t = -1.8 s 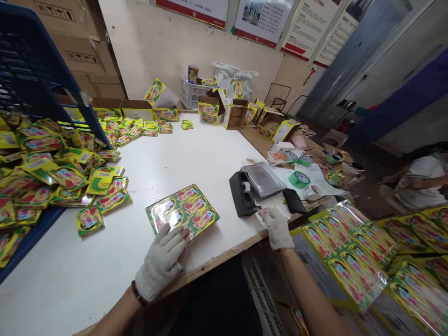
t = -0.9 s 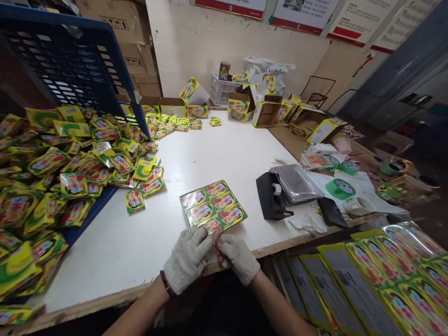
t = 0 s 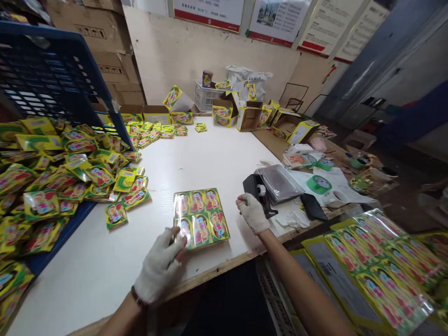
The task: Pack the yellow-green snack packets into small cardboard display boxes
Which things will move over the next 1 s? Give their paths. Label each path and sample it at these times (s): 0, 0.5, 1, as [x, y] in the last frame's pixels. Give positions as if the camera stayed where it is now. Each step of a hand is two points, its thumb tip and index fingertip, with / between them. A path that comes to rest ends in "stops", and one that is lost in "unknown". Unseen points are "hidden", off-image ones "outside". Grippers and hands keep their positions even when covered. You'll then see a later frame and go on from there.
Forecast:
left hand: [179, 246]/[188, 238] [191, 252]/[200, 246] [190, 253]/[201, 249]
right hand: [239, 200]/[239, 199] [272, 207]/[272, 211] unknown

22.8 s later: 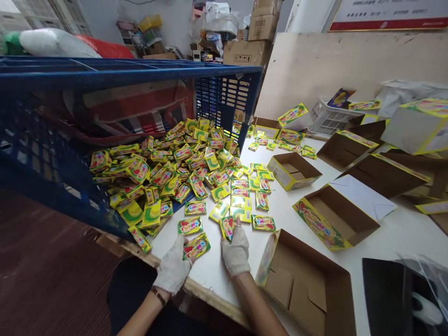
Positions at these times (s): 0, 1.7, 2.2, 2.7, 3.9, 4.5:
open brown cardboard display box: [308, 285] [308, 285] [308, 285] [308, 285] [289, 280] [281, 282]
bunch of yellow-green snack packets: [227, 228] [224, 262] [227, 254] [222, 260] [275, 293] [275, 292]
right hand: [226, 238]/[236, 219] [222, 272]/[228, 249] [226, 255]/[226, 240] [211, 276]/[218, 242] [275, 292]/[278, 290] [269, 265]/[267, 266]

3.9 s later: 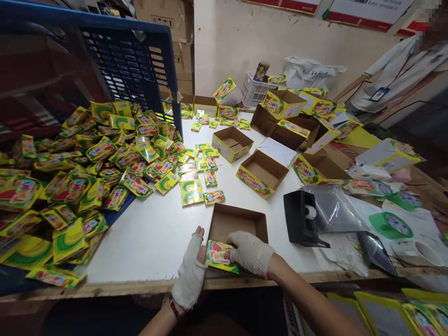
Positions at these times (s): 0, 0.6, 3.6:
left hand: [204, 245]/[203, 229] [226, 282]/[225, 275] unknown
right hand: [226, 253]/[229, 249] [222, 233]/[221, 235] [287, 144]/[294, 132]

